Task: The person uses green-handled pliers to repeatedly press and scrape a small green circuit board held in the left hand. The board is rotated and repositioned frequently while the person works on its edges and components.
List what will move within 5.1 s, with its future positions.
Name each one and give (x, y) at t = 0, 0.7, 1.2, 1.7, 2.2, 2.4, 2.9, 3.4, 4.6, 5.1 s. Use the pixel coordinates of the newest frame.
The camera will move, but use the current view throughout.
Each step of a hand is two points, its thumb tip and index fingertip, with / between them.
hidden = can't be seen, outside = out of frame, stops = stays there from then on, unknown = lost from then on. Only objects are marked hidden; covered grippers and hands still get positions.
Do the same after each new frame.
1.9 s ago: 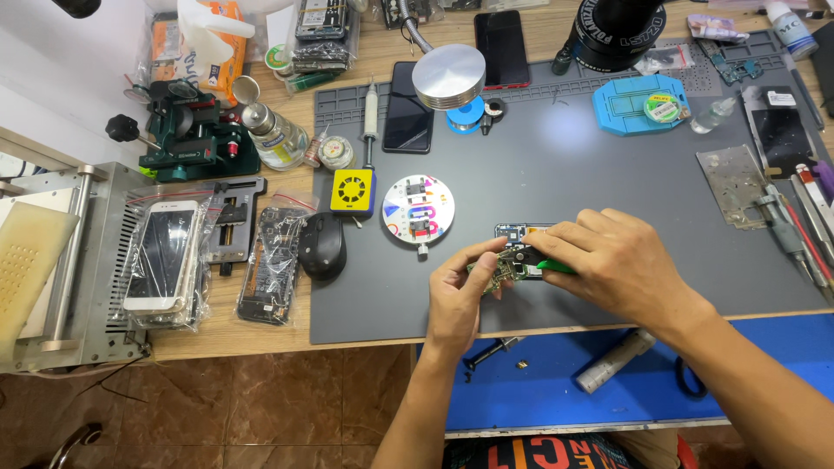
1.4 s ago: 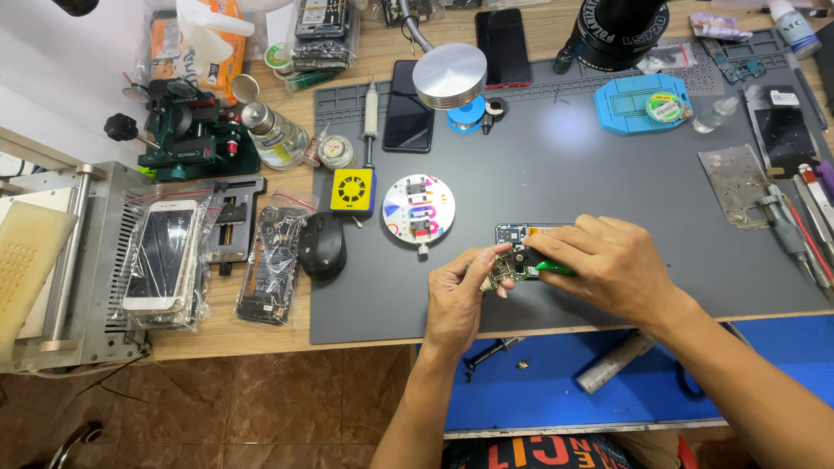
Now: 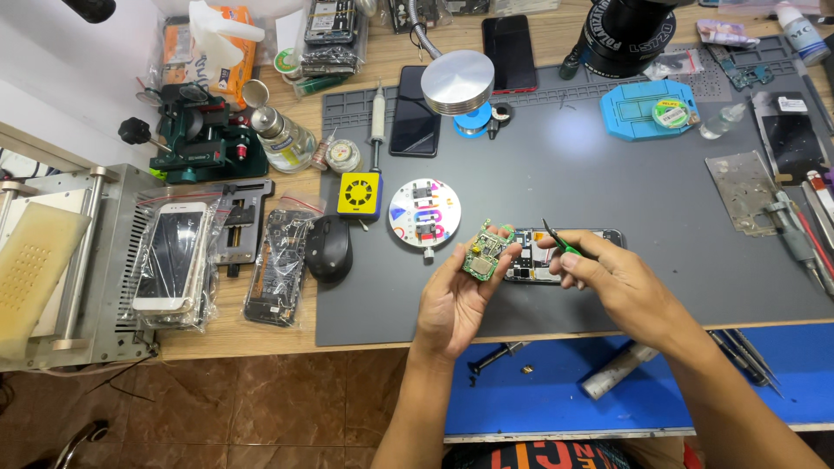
small green circuit board: (487, 251) (482, 245) (483, 241) (484, 241) (486, 241) (486, 241) (487, 240) (488, 242) (498, 262) (502, 263)
green-handled pliers: (563, 245) (533, 268) (526, 267) (524, 268) (525, 267) (525, 267) (525, 266) (527, 267) (554, 255) (546, 260)
left hand: (461, 246)/(493, 232) (464, 249)/(480, 218) (480, 260)/(487, 227) (480, 260)/(489, 227) (481, 261)/(488, 226) (480, 260)/(487, 225) (482, 260)/(487, 225) (484, 263)/(488, 227) (484, 252)/(498, 234) (487, 253)/(503, 236)
right hand: (566, 257)/(539, 244) (518, 283)/(522, 252) (510, 281)/(518, 251) (508, 281)/(514, 248) (509, 281)/(517, 251) (508, 281)/(514, 249) (511, 280)/(517, 252) (515, 281)/(516, 252) (541, 262)/(553, 232) (531, 270)/(542, 236)

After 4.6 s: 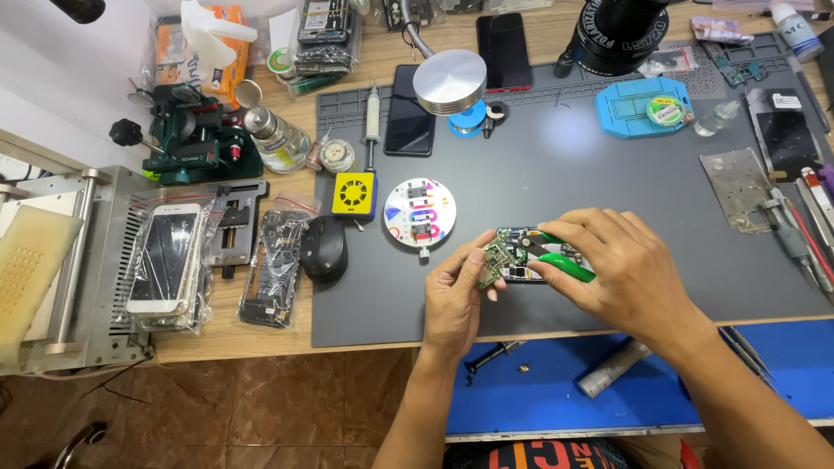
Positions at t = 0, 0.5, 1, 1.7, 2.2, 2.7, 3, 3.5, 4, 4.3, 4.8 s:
left hand: (479, 251)/(493, 233) (481, 253)/(498, 235) (483, 255)/(496, 234) (483, 252)/(501, 245) (479, 251)/(500, 245) (505, 264)/(497, 231) (497, 262)/(498, 231) (498, 266)/(502, 233) (498, 265)/(505, 233) (498, 265)/(508, 238) (507, 270)/(511, 239)
right hand: (536, 262)/(547, 231) (526, 269)/(536, 236) (529, 264)/(532, 238) (533, 268)/(538, 247) (523, 270)/(526, 248) (529, 263)/(531, 245) (538, 264)/(535, 245) (534, 272)/(532, 248) (535, 269)/(535, 247) (536, 270)/(535, 249) (541, 273)/(543, 258)

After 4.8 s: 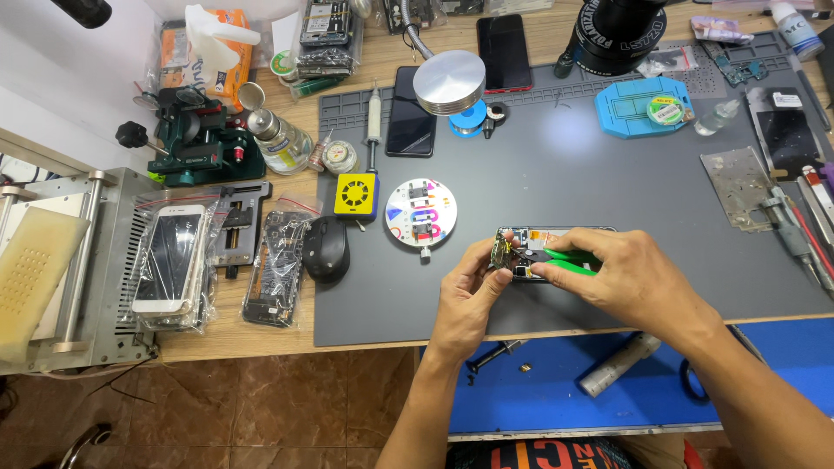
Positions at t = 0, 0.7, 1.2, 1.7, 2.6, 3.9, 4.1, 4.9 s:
left hand: (507, 269)/(512, 238) (476, 251)/(506, 240) (492, 258)/(499, 232) (500, 264)/(499, 233) (488, 254)/(498, 224) (476, 249)/(497, 235) (479, 252)/(498, 238) (484, 252)/(503, 247)
right hand: (541, 272)/(544, 257) (538, 272)/(539, 237) (530, 263)/(536, 238) (534, 262)/(538, 236) (531, 260)/(533, 252) (527, 265)/(530, 235) (527, 262)/(530, 234) (540, 258)/(538, 268)

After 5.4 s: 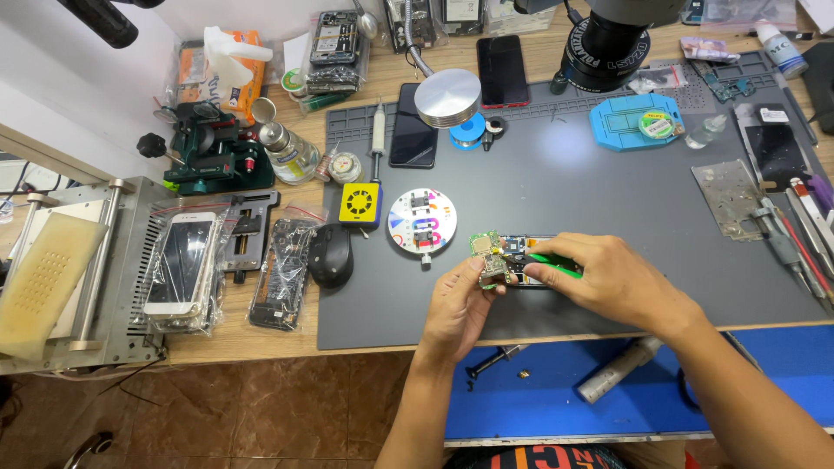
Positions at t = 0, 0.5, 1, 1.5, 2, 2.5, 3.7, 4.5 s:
left hand: (483, 255)/(502, 255) (478, 255)/(499, 247) (487, 262)/(506, 252) (508, 271)/(515, 260) (499, 264)/(507, 250) (504, 268)/(511, 259) (484, 259)/(487, 243) (480, 259)/(467, 246)
right hand: (529, 267)/(524, 259) (527, 271)/(531, 241) (527, 272)/(530, 246) (541, 270)/(533, 260) (536, 277)/(538, 245) (533, 272)/(536, 247) (534, 273)/(541, 244) (520, 264)/(529, 232)

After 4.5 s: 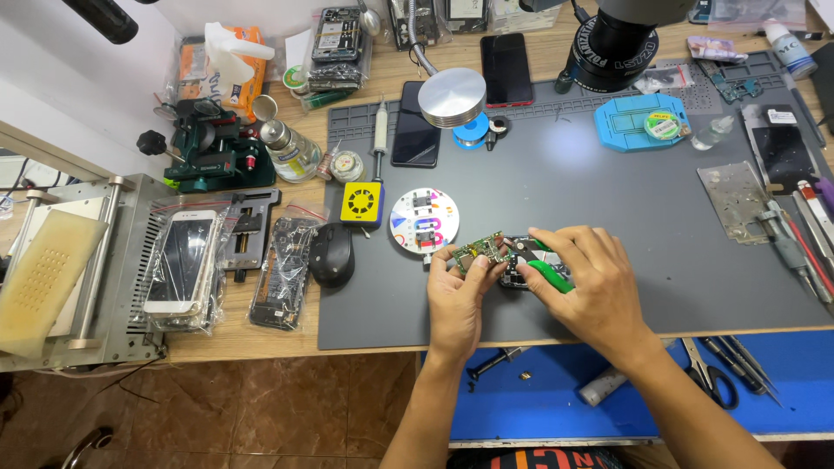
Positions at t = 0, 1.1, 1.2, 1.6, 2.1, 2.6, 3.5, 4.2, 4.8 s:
small green circuit board: (478, 254) (489, 255) (489, 256) (484, 260) (484, 263) (483, 266) (480, 247) (499, 248) (499, 248)
left hand: (482, 259)/(469, 246) (494, 263)/(490, 235) (493, 261)/(493, 236) (493, 263)/(486, 235) (493, 264)/(491, 239) (494, 261)/(496, 246) (486, 250)/(485, 237) (490, 260)/(492, 232) (490, 262)/(495, 234)

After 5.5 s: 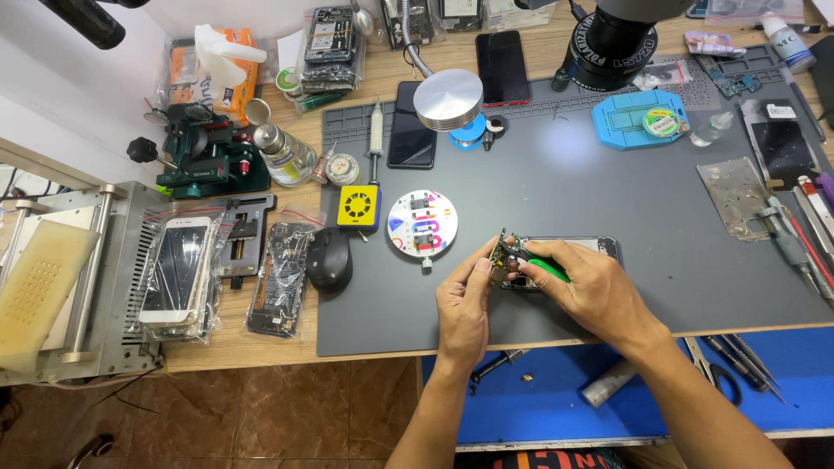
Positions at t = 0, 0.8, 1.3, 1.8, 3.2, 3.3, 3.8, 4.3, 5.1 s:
small green circuit board: (499, 257) (501, 263) (500, 263) (492, 259) (491, 252) (493, 254) (515, 274) (523, 280) (532, 283)
green-handled pliers: (537, 262) (531, 275) (531, 277) (537, 273) (538, 272) (536, 274) (565, 291) (566, 295) (579, 286)
left hand: (487, 261)/(499, 238) (495, 259)/(505, 245) (494, 263)/(504, 248) (485, 259)/(498, 242) (496, 266)/(487, 230) (506, 273)/(493, 233) (531, 296)/(507, 250) (540, 303)/(520, 260) (545, 305)/(539, 263)
right hand: (526, 264)/(526, 246) (520, 279)/(529, 262) (523, 278)/(531, 262) (522, 276)/(537, 249) (519, 275)/(529, 249) (518, 284)/(527, 253) (542, 304)/(547, 268) (550, 315)/(550, 275) (575, 300)/(558, 285)

